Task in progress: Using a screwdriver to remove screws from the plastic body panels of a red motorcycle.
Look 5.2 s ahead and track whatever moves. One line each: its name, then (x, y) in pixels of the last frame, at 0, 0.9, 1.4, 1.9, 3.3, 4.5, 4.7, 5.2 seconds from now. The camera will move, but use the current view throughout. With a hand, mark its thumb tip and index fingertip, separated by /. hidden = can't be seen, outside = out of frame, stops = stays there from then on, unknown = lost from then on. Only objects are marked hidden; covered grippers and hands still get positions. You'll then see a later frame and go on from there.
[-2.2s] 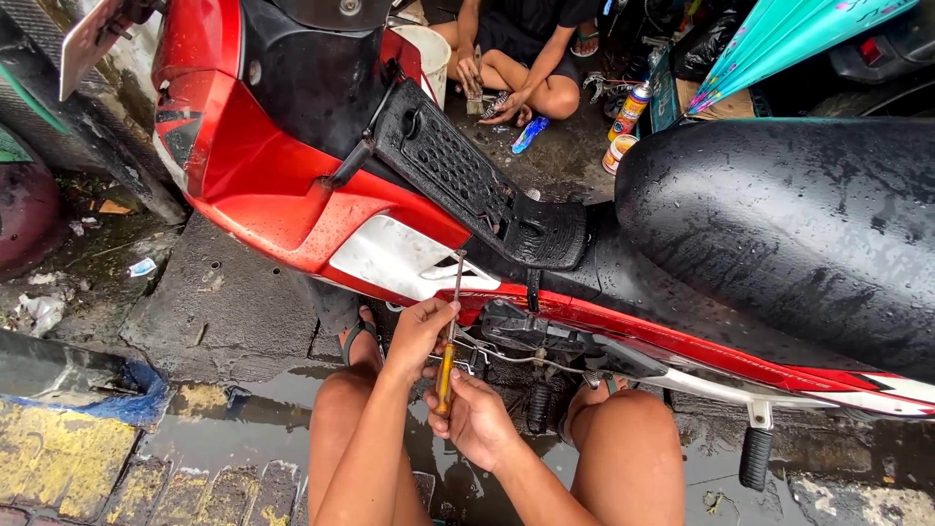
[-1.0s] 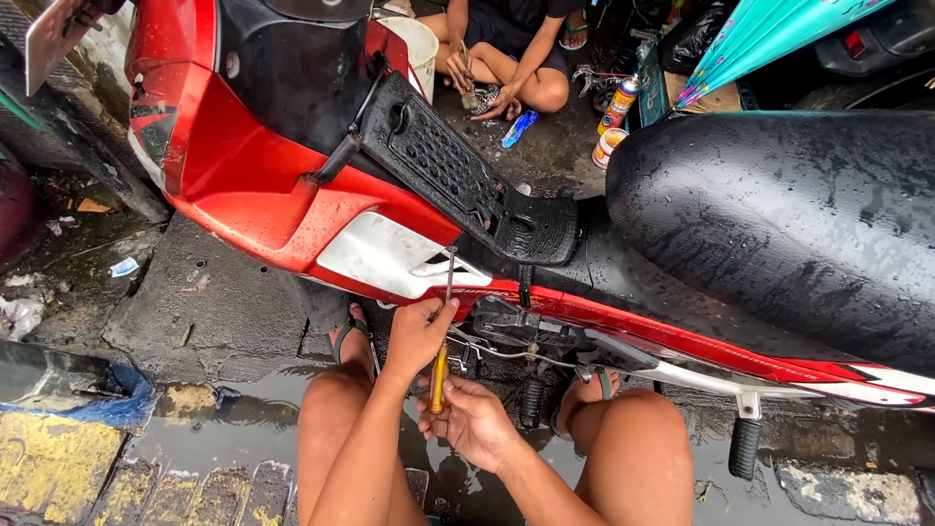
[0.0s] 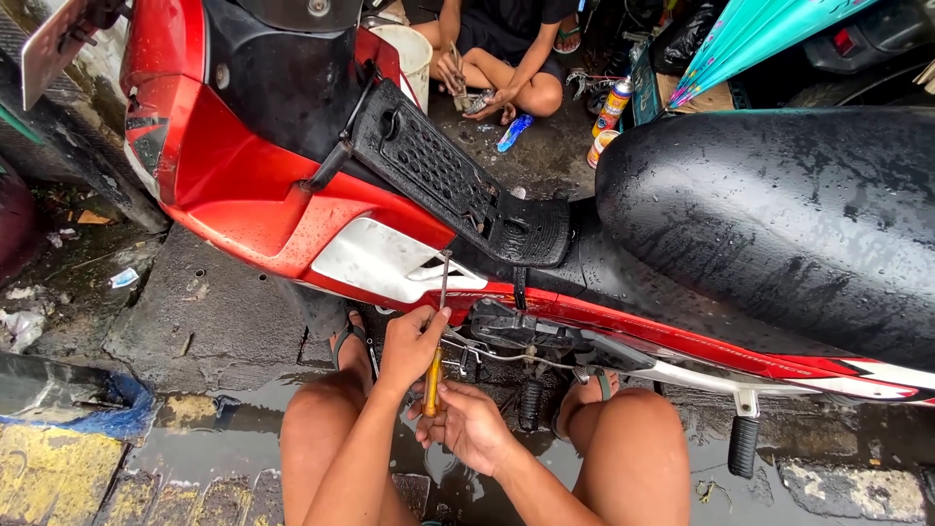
yellow-handled screwdriver: (438, 336) (441, 338) (439, 343) (437, 332) (439, 348) (456, 351) stops
left hand: (446, 310)/(434, 339) (434, 311)/(435, 346) (449, 318)/(458, 331) (447, 314)/(455, 331) (448, 349)/(457, 360) (473, 316)/(470, 317) (475, 315)/(471, 318) (496, 319)/(476, 319)
right hand: (438, 388)/(413, 390) (440, 385)/(420, 392) (439, 382)/(415, 388) (435, 377)/(416, 378) (432, 385)/(425, 400) (454, 396)/(459, 408) (453, 392)/(449, 401) (457, 393)/(449, 400)

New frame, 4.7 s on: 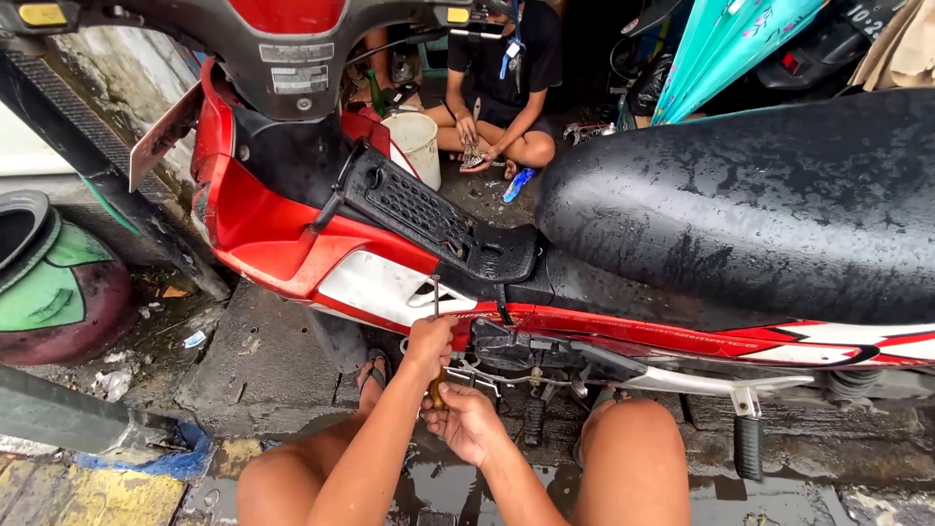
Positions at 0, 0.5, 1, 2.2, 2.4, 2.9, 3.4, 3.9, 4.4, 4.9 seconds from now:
left hand: (454, 322)/(451, 325) (465, 319)/(453, 324) (450, 357)/(448, 362) (409, 349)/(428, 352) (410, 353)/(427, 354) (422, 351)/(433, 351) (426, 346)/(437, 344) (430, 304)/(438, 317) (432, 296)/(439, 303) (439, 303)/(441, 320)
right hand: (437, 388)/(433, 395) (437, 386)/(431, 392) (447, 386)/(436, 393) (434, 361)/(424, 368) (443, 373)/(423, 372) (432, 373)/(428, 366) (434, 366)/(420, 376) (423, 355)/(423, 371) (444, 354)/(423, 349) (429, 347)/(424, 338)

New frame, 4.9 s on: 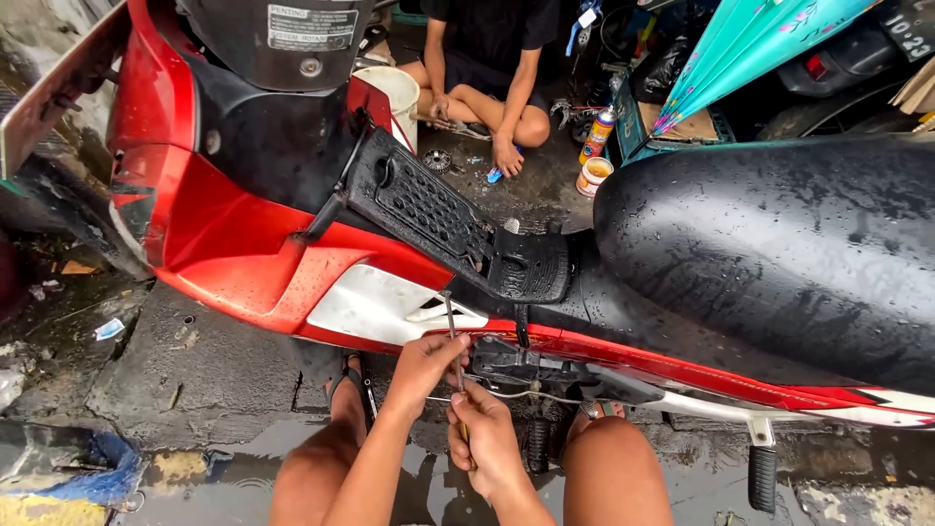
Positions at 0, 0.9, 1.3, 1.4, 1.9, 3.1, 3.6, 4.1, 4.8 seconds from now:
left hand: (466, 339)/(468, 360) (451, 331)/(461, 352) (447, 306)/(456, 312) (449, 305)/(456, 309) (448, 293)/(460, 297) (468, 413)/(470, 392) (476, 415)/(480, 391) (461, 377)/(470, 367) (459, 363)/(470, 358)
right hand: (455, 396)/(445, 380) (446, 455)/(428, 437) (433, 457)/(427, 452) (434, 458)/(426, 449) (451, 458)/(439, 443) (462, 457)/(467, 450) (480, 464)/(481, 458) (463, 446)/(459, 447) (460, 456)/(454, 454)

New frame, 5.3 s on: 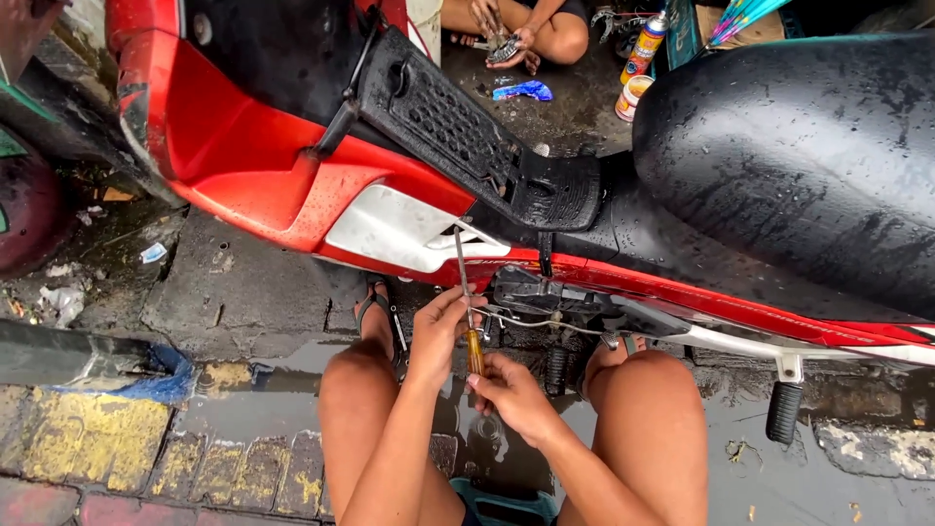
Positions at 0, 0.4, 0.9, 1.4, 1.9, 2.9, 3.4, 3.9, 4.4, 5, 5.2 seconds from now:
left hand: (467, 298)/(475, 286) (474, 298)/(483, 280) (474, 297)/(478, 276) (475, 297)/(477, 275) (473, 295)/(476, 275) (471, 280)/(487, 281) (467, 273)/(486, 273) (466, 268)/(481, 270) (464, 268)/(479, 270) (462, 278)/(477, 276) (451, 281)/(467, 278)
right hand: (472, 376)/(468, 374) (473, 368)/(470, 369) (475, 368)/(471, 369) (474, 367)/(470, 368) (474, 366)/(470, 371) (493, 334)/(469, 340) (489, 332)/(468, 331) (476, 326)/(460, 332) (475, 313)/(463, 330) (463, 322)/(459, 311) (468, 316)/(449, 314)

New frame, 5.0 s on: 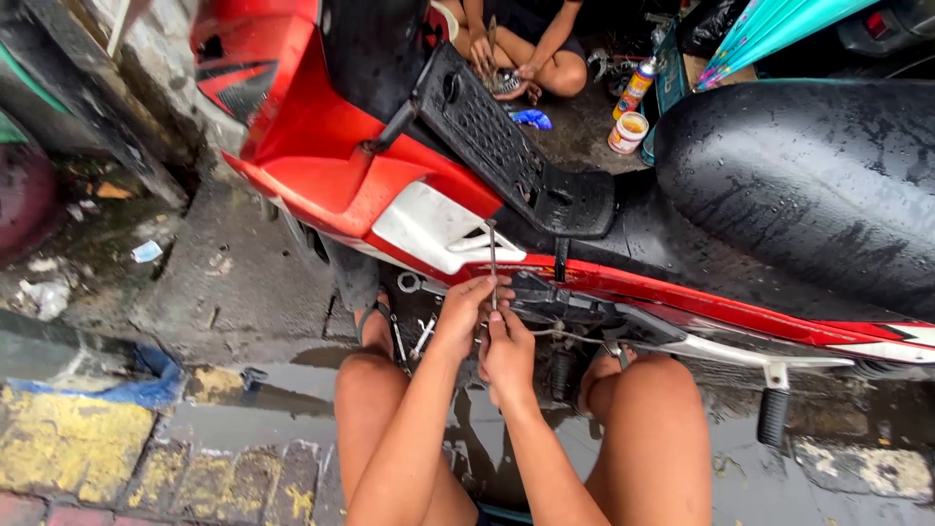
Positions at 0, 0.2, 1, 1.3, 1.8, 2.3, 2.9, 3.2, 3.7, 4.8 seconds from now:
yellow-handled screwdriver: (494, 295) (495, 302) (525, 358) (538, 355) (516, 304) (501, 305) (498, 307) (497, 307) (496, 306) (490, 303)
left hand: (493, 279)/(506, 278) (485, 280)/(498, 279) (464, 304)/(469, 293) (507, 320)/(505, 299) (513, 271)/(525, 267) (498, 260)/(518, 256) (498, 269)/(517, 259) (495, 269)/(513, 259) (494, 269)/(512, 258) (498, 270)/(518, 273)
right hand: (497, 317)/(490, 309) (502, 312)/(482, 311) (556, 389)/(549, 361) (557, 372)/(547, 357) (532, 358)/(519, 344) (503, 368)/(492, 356) (497, 367)/(490, 352) (498, 366)/(490, 352) (499, 365)/(493, 350) (488, 368)/(477, 369)

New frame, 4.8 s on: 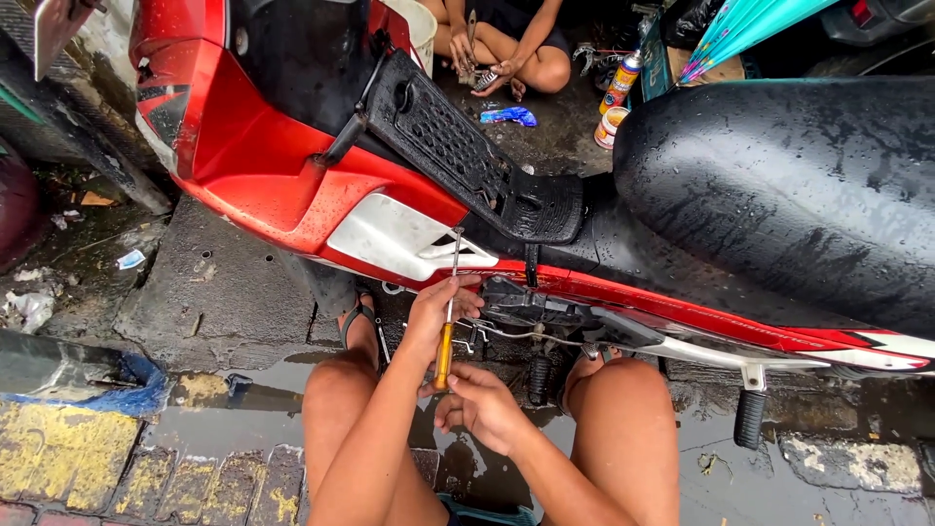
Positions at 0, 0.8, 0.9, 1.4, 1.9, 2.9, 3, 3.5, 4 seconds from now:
left hand: (459, 278)/(481, 281) (457, 304)/(469, 313) (453, 316)/(462, 322) (463, 322)/(468, 323) (469, 310)/(478, 321) (473, 299)/(476, 310) stops
right hand: (447, 379)/(436, 380) (452, 377)/(439, 376) (456, 376)/(444, 373) (468, 356)/(447, 360) (468, 350)/(451, 357) (469, 324)/(453, 336) stops

